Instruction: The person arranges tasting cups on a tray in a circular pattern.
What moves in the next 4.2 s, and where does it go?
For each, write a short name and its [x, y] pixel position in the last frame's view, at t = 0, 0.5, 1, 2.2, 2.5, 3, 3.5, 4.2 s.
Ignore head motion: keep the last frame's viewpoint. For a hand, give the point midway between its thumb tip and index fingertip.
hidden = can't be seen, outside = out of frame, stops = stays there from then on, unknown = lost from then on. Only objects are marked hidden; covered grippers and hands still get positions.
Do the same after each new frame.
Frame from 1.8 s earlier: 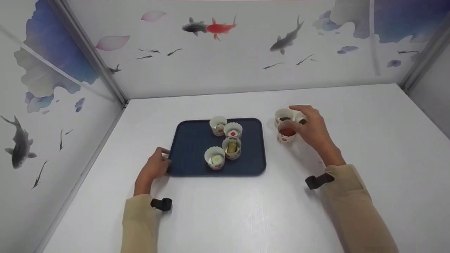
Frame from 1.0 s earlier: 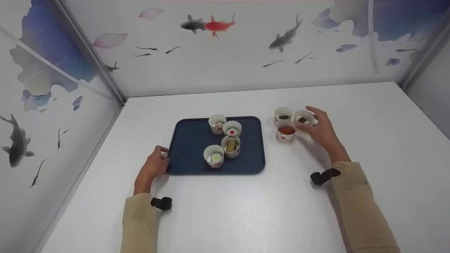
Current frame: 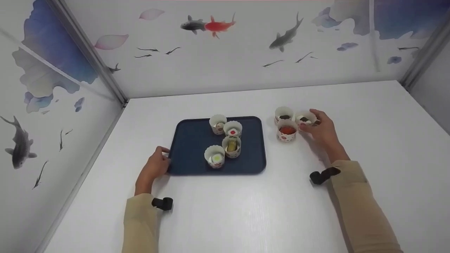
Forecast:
paper cup with black-and-white sushi: [305, 120] [308, 116] [301, 114] [244, 112] [231, 119] [213, 129] [203, 135] [197, 147]
right hand: [308, 118] [310, 114] [304, 112] [246, 110] [233, 117] [216, 127] [205, 133] [199, 145]

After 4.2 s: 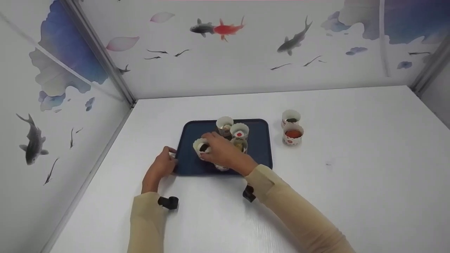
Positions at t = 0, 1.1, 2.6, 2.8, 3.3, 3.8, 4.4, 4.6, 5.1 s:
paper cup with red-orange food: [293, 135] [293, 135] [293, 135] [293, 135] [293, 135] [292, 133] [289, 132] [285, 129] [263, 129]
right hand: [205, 146] [213, 144] [273, 122] [281, 124] [293, 127] [295, 129] [290, 128] [286, 125] [263, 125]

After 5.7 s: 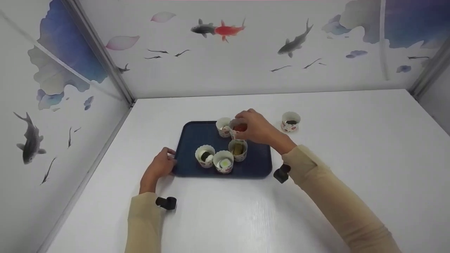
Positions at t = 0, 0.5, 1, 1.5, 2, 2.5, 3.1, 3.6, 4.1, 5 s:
paper cup with red-orange food: [238, 129] [225, 129] [216, 130] [207, 131] [200, 137] [198, 141] stops
right hand: [239, 127] [226, 129] [216, 129] [209, 131] [200, 136] [201, 138] [204, 138] [215, 129] [240, 119] [279, 115]

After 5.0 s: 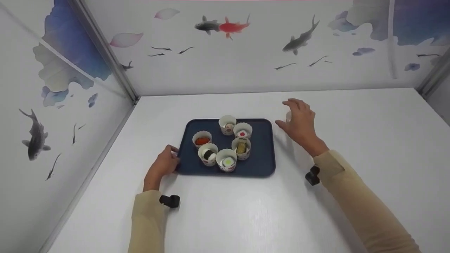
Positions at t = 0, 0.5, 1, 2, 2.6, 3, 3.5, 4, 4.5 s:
paper cup with dark green food: [290, 119] [290, 119] [295, 120] [284, 114] [263, 108] [247, 109] [225, 116] [215, 118] [213, 119]
right hand: [283, 113] [297, 116] [298, 117] [285, 112] [265, 107] [250, 109] [228, 116] [218, 117] [215, 119]

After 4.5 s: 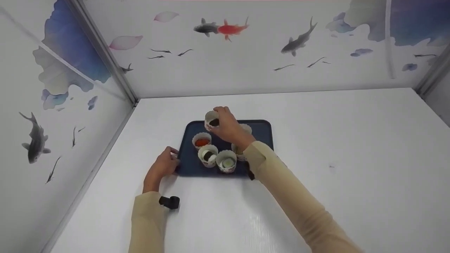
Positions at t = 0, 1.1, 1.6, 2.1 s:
paper cup with dark green food: [212, 121] [214, 131] stops
right hand: [215, 120] [216, 129] [222, 124] [245, 116]

